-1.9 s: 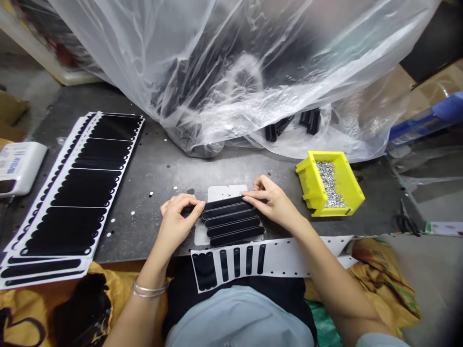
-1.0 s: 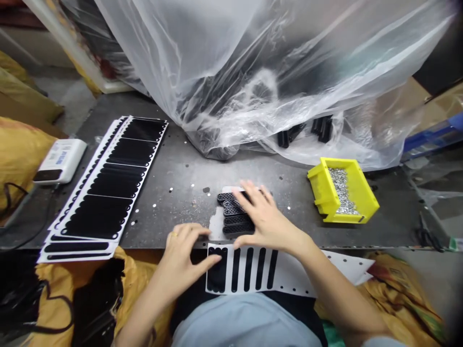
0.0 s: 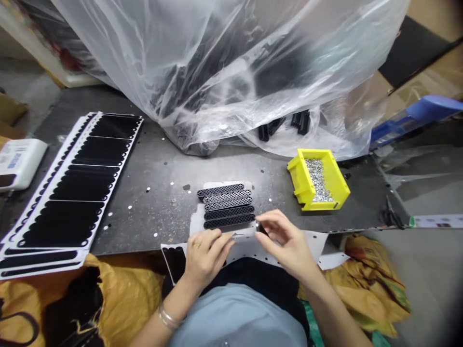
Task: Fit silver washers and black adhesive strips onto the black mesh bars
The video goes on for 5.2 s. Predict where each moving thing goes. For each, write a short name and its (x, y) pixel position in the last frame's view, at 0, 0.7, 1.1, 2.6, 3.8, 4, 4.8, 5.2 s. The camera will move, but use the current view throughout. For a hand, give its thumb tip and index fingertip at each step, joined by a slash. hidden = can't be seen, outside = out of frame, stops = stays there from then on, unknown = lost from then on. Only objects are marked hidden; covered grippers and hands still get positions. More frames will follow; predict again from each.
white perforated backing sheet: (242, 250) (236, 255) (236, 255) (236, 255) (278, 261) (283, 262) (259, 258) (250, 257)
black adhesive strip: (259, 229) (216, 227) (224, 224) stops
black adhesive strip: (244, 259) (244, 259) (244, 259) (217, 219) (226, 215) stops
black adhesive strip: (232, 261) (232, 261) (232, 261) (232, 261) (228, 261) (231, 270) (236, 220) (218, 207)
left hand: (224, 239)/(226, 236) (204, 224)/(205, 230) (204, 224)/(204, 231) (200, 215)/(204, 216) (214, 247)/(211, 249) (220, 251)/(225, 255) (213, 243)/(219, 239) (201, 207)/(205, 207)
right hand: (259, 233)/(253, 223) (216, 229)/(210, 230) (238, 223)/(234, 219) (217, 219)/(211, 217) (239, 251)/(231, 243) (231, 258)/(224, 246) (249, 221)/(245, 213) (217, 209)/(212, 210)

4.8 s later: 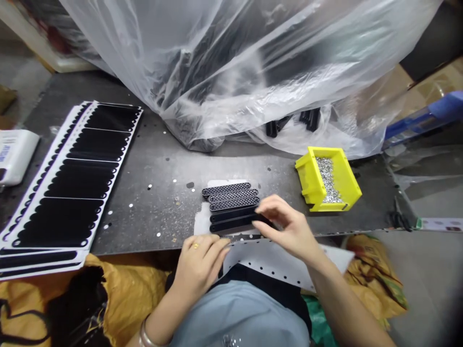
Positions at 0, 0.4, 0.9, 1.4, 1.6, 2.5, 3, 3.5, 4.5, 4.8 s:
white perforated backing sheet: (264, 259) (254, 257) (254, 257) (254, 257) (254, 257) (284, 266) (257, 278) (249, 275) stops
black adhesive strip: (242, 221) (221, 206) (222, 206) (231, 204) stops
black adhesive strip: (219, 265) (219, 265) (219, 265) (219, 265) (219, 265) (222, 271) (228, 288) (222, 200) (231, 196) (232, 197)
left hand: (219, 244)/(225, 241) (205, 206)/(209, 206) (207, 205)/(209, 210) (210, 205)/(208, 212) (210, 205)/(208, 212) (219, 256)/(216, 259) (219, 242)/(218, 249) (205, 204)/(204, 204) (211, 197)/(207, 204) (210, 199)/(205, 202)
right hand: (258, 223)/(253, 215) (223, 210)/(217, 210) (222, 209)/(216, 211) (253, 201)/(249, 200) (253, 201)/(248, 202) (233, 260)/(226, 250) (240, 276)/(238, 268) (223, 200)/(216, 199) (251, 193)/(249, 196) (224, 227)/(217, 217)

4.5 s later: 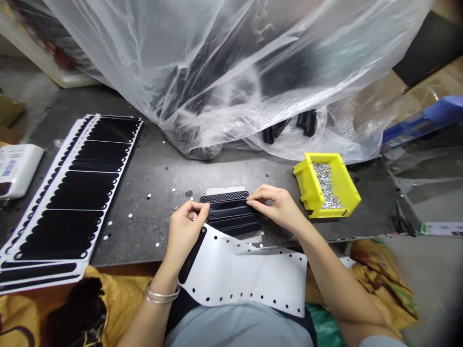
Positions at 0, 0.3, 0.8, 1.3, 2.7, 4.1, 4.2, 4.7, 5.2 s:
black adhesive strip: (194, 254) (194, 254) (255, 218) (206, 200) (220, 199) hidden hidden hidden hidden
left hand: (209, 205)/(205, 213) (207, 208)/(203, 211) (193, 218)/(188, 209) (193, 203)/(197, 197) (206, 197)/(204, 200) unknown
right hand: (248, 201)/(247, 204) (222, 237)/(215, 226) (246, 228)/(244, 217) (207, 205)/(205, 206) (240, 197)/(236, 197) (286, 233)/(279, 213) (287, 233)/(279, 215) unknown

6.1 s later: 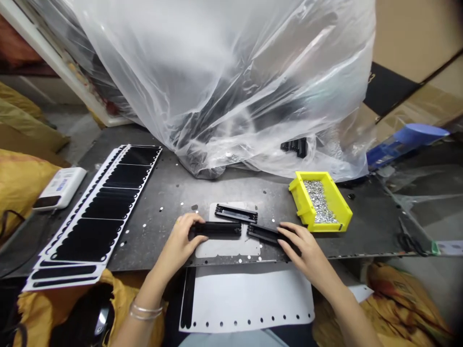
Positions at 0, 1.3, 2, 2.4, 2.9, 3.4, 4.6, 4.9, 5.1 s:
black mesh bar: (216, 229) (226, 235) (226, 230) (226, 227) (220, 232) (210, 240) stops
black mesh bar: (268, 234) (224, 246) (225, 238) (226, 236) (220, 242) (209, 251) stops
black mesh bar: (236, 213) (235, 213) (225, 224) (226, 220) (221, 223) (215, 227) stops
black mesh bar: hidden hidden hidden (283, 156) (231, 253) (244, 251) (220, 250) stops
black mesh bar: hidden hidden hidden (276, 153) (214, 271) (187, 286) (178, 263) (186, 255) (172, 250)
left hand: (205, 234)/(203, 224) (222, 251)/(224, 234) (221, 240)/(220, 217) (225, 238)/(222, 216) (233, 254)/(233, 235) (187, 264)/(194, 243) (192, 264)/(189, 244) (194, 256)/(195, 237) (184, 249)/(183, 230)
right hand: (282, 242)/(277, 229) (250, 222)/(243, 211) unknown

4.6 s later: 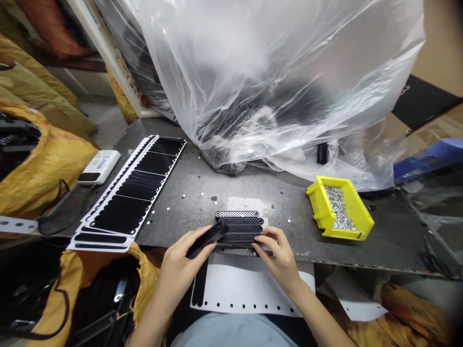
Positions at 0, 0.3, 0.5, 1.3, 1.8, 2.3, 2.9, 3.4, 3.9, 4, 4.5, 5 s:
black mesh bar: (241, 222) (241, 222) (241, 222) (241, 222) (241, 222) (243, 217) (251, 220) stops
black mesh bar: (241, 229) (241, 229) (241, 229) (241, 229) (241, 229) (243, 224) (251, 227) stops
black mesh bar: (237, 214) (237, 214) (237, 214) (237, 214) (237, 214) (243, 211) (256, 212) stops
black mesh bar: (239, 237) (243, 237) (243, 237) (243, 237) (243, 237) (243, 235) (252, 236) stops
black mesh bar: (206, 239) (215, 232) (203, 226) (236, 201) (241, 203) (242, 205) (254, 204) stops
pinch of silver washers: hidden hidden hidden hidden hidden hidden hidden hidden hidden hidden (335, 200) (243, 218)
left hand: (213, 244)/(211, 227) (216, 238)/(218, 221) (207, 230)/(207, 213) (222, 188)/(214, 179) (238, 249)/(220, 195) (234, 242)/(230, 197) (241, 237)/(239, 198) (239, 237)/(226, 195) (241, 241)/(230, 195) (245, 246)/(234, 196) (249, 243)/(249, 200) (248, 250)/(242, 204)
right hand: (259, 244)/(256, 239) (255, 220)/(250, 219) (243, 214)/(243, 216) (266, 229)/(265, 206) (248, 204)/(242, 200) (255, 204)/(250, 201) (388, 280)/(386, 278) (377, 285)/(385, 284) unknown

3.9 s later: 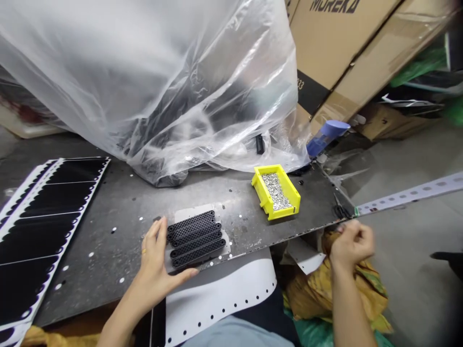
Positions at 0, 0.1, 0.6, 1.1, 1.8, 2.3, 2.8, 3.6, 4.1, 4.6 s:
black mesh bar: (192, 230) (192, 230) (192, 230) (191, 229) (189, 226) (191, 228) (188, 220) (189, 219) (200, 220) (205, 223)
black mesh bar: (191, 222) (191, 222) (191, 222) (191, 222) (190, 218) (190, 219) (187, 213) (188, 212) (199, 212) (203, 216)
pinch of silver washers: hidden hidden (273, 187) (190, 238) (194, 237) stops
left hand: (195, 261)/(168, 218) (201, 263)/(174, 217) (206, 258)/(194, 214) (204, 267)/(186, 221) (187, 243)/(191, 224) (194, 270)/(171, 225) (179, 251)/(169, 224) (193, 260)/(175, 217) (205, 258)/(195, 206) (203, 256)/(199, 206)

